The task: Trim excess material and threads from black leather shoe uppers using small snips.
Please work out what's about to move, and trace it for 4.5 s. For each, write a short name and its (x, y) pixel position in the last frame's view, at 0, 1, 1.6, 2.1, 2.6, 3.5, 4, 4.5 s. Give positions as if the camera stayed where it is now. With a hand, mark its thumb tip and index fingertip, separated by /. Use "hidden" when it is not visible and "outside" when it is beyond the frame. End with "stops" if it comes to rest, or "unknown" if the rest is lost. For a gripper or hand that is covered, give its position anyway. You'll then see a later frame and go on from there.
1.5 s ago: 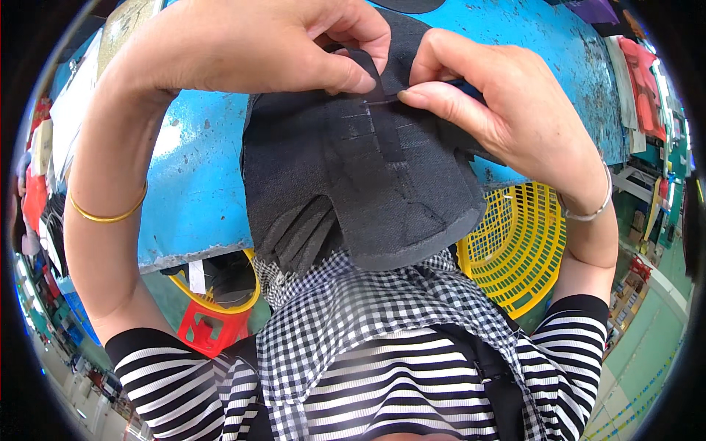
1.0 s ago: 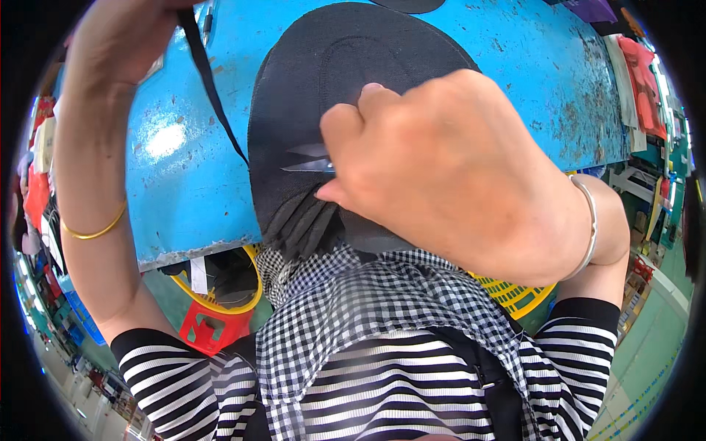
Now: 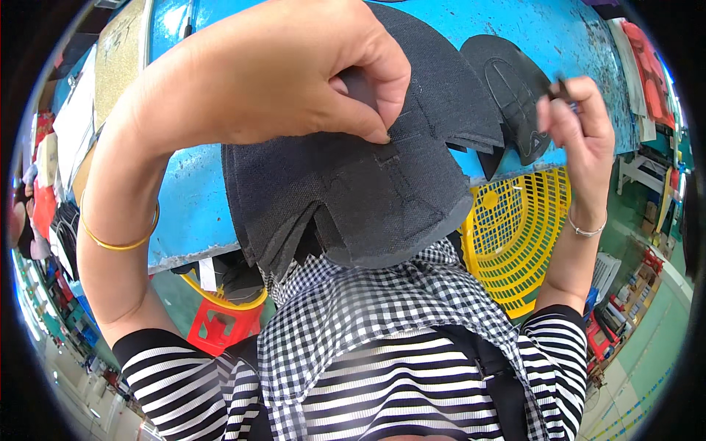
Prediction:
small blue-handled thread snips: (563, 93) (397, 81) (345, 162) (445, 129) (542, 107) (413, 73) (363, 141) (594, 37)
long black tape strip: (359, 86) (341, 56) (179, 112) (193, 151) (342, 91) (322, 70) (194, 146) (188, 111)
black leather shoe upper: (359, 154) (359, 154) (359, 154) (540, 65) (500, 81) (500, 81) (500, 81) hidden
black leather shoe upper: hidden hidden hidden (352, 144) (352, 144) (352, 144) (352, 144) (506, 51)
left hand: (377, 138)/(360, 113) (348, 89)/(324, 79) outside (323, 108)/(302, 101) (371, 134)/(349, 113) (334, 92)/(308, 83) (275, 19)/(272, 26) outside
right hand: (552, 107)/(549, 82) (395, 86)/(409, 65) (388, 176)/(374, 121) (590, 85)/(578, 55) (521, 109)/(516, 87) (410, 86)/(415, 62) (395, 146)/(375, 104) (556, 47)/(535, 19)

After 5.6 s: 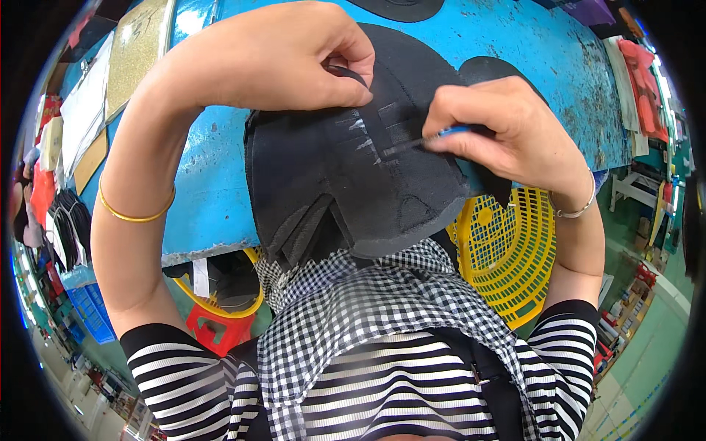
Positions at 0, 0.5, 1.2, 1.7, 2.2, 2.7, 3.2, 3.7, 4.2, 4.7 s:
small blue-handled thread snips: (432, 138) (407, 96) (323, 113) (584, 125) (422, 140) (413, 101) (426, 83) (551, 108) (595, 126) (419, 157)
long black tape strip: (349, 77) (349, 76) (220, 108) (348, 99) (347, 89) (351, 77) (345, 31) (219, 108) (341, 99) (337, 86)
black leather shoe upper: hidden hidden hidden (359, 151) (359, 151) (359, 151) (359, 151) (361, 56) (502, 119) (502, 119)
left hand: (359, 104)/(338, 86) (346, 97)/(345, 74) outside (368, 143)/(354, 131) (347, 115)/(320, 87) (349, 93)/(321, 81) (328, 28)/(325, 33) outside (360, 149)/(346, 132) (346, 114)/(331, 94)
right hand: (434, 160)/(437, 138) (408, 100)/(425, 81) (372, 112)/(374, 92) (577, 123)/(568, 116) (432, 148)/(434, 130) (421, 108)/(426, 88) (410, 104)/(422, 81) (410, 32)/(435, 30) (589, 124)/(582, 112) (422, 161)/(426, 140)

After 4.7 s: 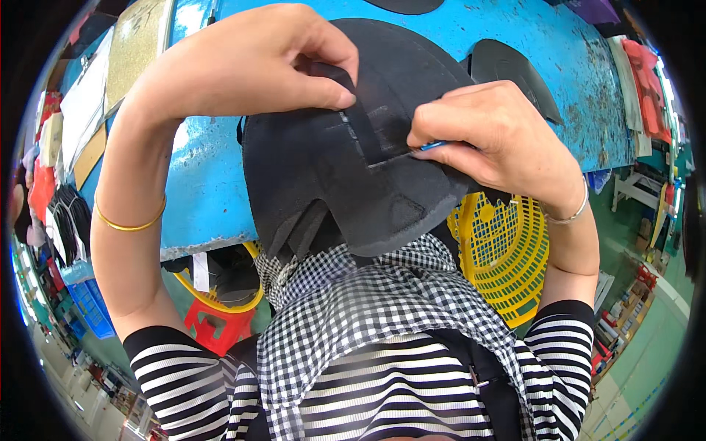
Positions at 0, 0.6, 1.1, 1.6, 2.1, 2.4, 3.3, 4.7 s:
small blue-handled thread snips: (419, 150) (389, 94) (326, 182) (507, 130) (594, 116) (425, 129) (386, 86) (497, 87)
long black tape strip: (335, 77) (330, 71) (222, 102) (212, 131) (357, 87) (336, 71) (340, 49) hidden
black leather shoe upper: (351, 143) (351, 143) (351, 143) (540, 70) (488, 99) stops
left hand: (344, 105)/(329, 85) (333, 95)/(330, 81) outside (327, 41)/(324, 45) (381, 135)/(366, 119) (347, 101)/(320, 77) (339, 79)/(330, 61) (465, 219)/(467, 215)
right hand: (422, 155)/(427, 133) (397, 101)/(412, 79) (369, 175)/(368, 138) (594, 103)/(578, 78) (583, 120)/(578, 106) (426, 138)/(432, 119) (399, 95)/(422, 82) (478, 92)/(500, 84)

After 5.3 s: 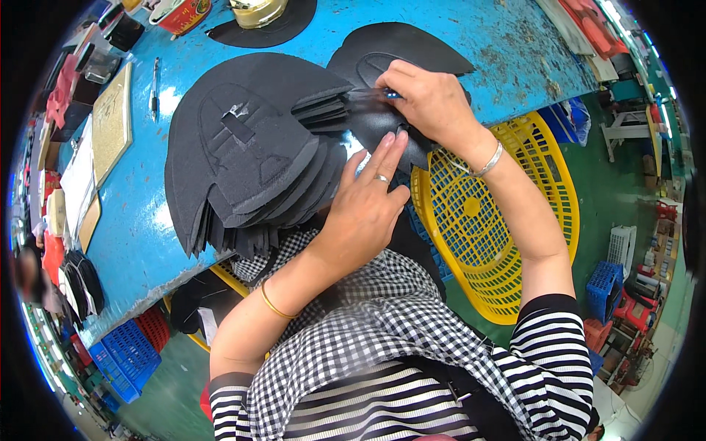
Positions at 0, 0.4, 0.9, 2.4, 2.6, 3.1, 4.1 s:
small blue-handled thread snips: (386, 94) (397, 94) (402, 80) hidden hidden (536, 84) (272, 202)
long black tape strip: hidden hidden hidden (156, 326) (143, 294) (145, 287) (151, 267)
black leather shoe upper: (240, 130) (240, 130) (240, 130) (283, 33) (371, 30) (395, 78) (395, 78)
left hand: (398, 205)/(394, 201) (398, 206)/(393, 202) (399, 207)/(394, 203) (131, 300)/(127, 297) (64, 305)/(62, 299) unknown
right hand: (386, 96)/(386, 88) (390, 97)/(391, 85) (391, 85)/(393, 79) (291, 16)/(287, 33) (440, 16)/(423, 29) (518, 83)/(504, 77) (288, 192)/(274, 178)

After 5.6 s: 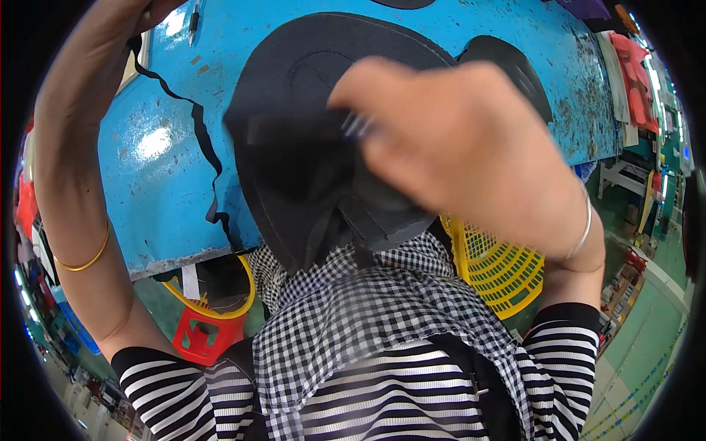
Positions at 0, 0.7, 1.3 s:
small blue-handled thread snips: (344, 125) (580, 106) (412, 104)
long black tape strip: (202, 132) (223, 190) (209, 182)
left hand: (324, 23)/(318, 24) (366, 123)/(355, 112) (332, 79)/(310, 71)
right hand: (396, 138)/(373, 108) (574, 118)/(569, 103) (418, 121)/(417, 99)

